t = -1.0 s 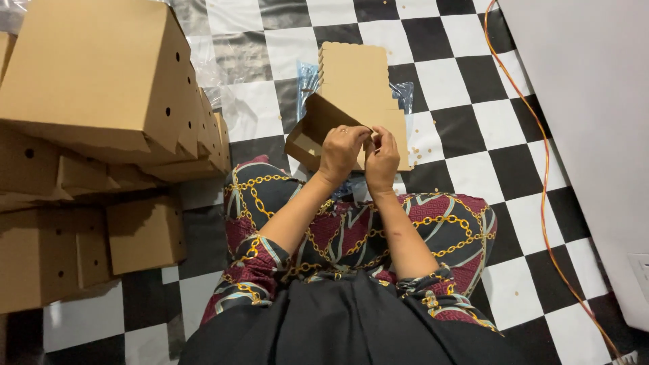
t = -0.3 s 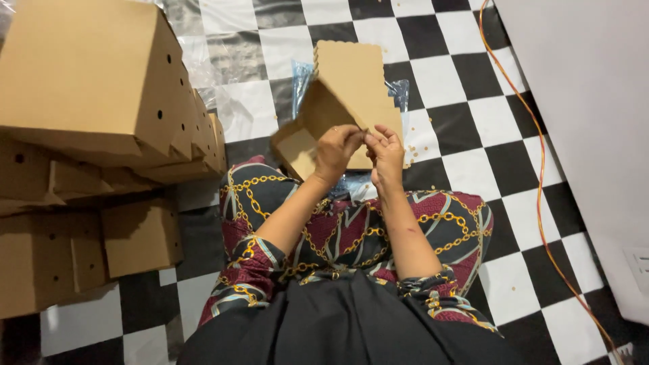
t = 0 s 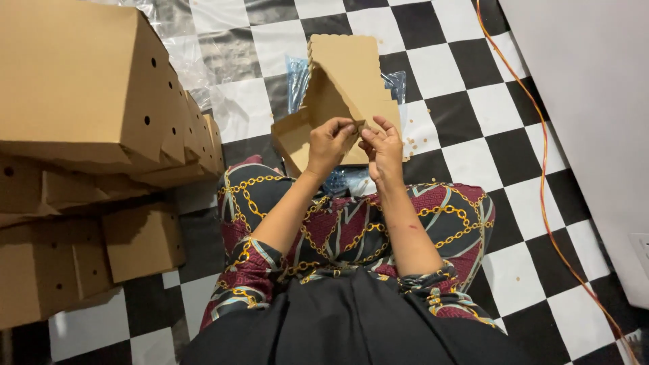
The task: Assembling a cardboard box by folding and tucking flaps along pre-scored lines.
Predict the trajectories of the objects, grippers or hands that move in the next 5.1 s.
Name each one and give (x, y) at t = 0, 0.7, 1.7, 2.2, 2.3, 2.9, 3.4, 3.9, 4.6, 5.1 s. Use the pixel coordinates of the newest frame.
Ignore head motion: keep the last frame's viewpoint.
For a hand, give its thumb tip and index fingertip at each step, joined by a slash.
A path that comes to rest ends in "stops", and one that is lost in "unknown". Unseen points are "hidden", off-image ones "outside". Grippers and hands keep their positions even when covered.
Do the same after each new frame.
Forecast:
partly folded brown cardboard box with scalloped lid: (317, 117) (317, 123) (318, 121) (318, 122) (316, 126) (315, 125) (319, 122) (316, 133) (321, 123) (321, 131)
left hand: (353, 127)/(353, 124) (361, 134)/(356, 136) (360, 136)/(353, 136) (360, 135)/(356, 138) (364, 138)/(360, 140) (361, 137)/(357, 139) (362, 138)/(358, 139) (366, 141)/(365, 141) (360, 134)/(359, 132) (365, 140)/(362, 139)
right hand: (363, 130)/(376, 118) (364, 137)/(373, 125) (360, 138)/(370, 127) (362, 140)/(373, 127) (366, 139)/(375, 127) (364, 140)/(374, 125) (364, 142)/(377, 127) (372, 141)/(382, 128) stops

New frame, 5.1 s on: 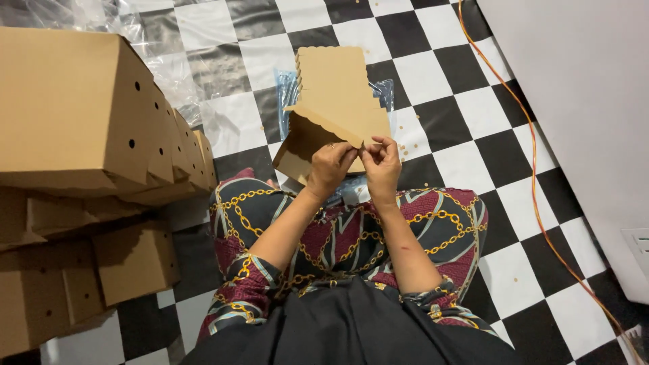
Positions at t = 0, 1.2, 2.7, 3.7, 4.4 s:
partly folded brown cardboard box with scalloped lid: (312, 144) (316, 136) (328, 140) (362, 151) (351, 175)
left hand: (356, 151)/(354, 150) (356, 152)/(355, 148) (371, 137)/(372, 137) (373, 144)/(371, 141) (364, 156)/(366, 152)
right hand: (363, 152)/(374, 139) (358, 157)/(371, 143) (380, 139)/(389, 124) (380, 148)/(391, 131) (373, 160)/(377, 140)

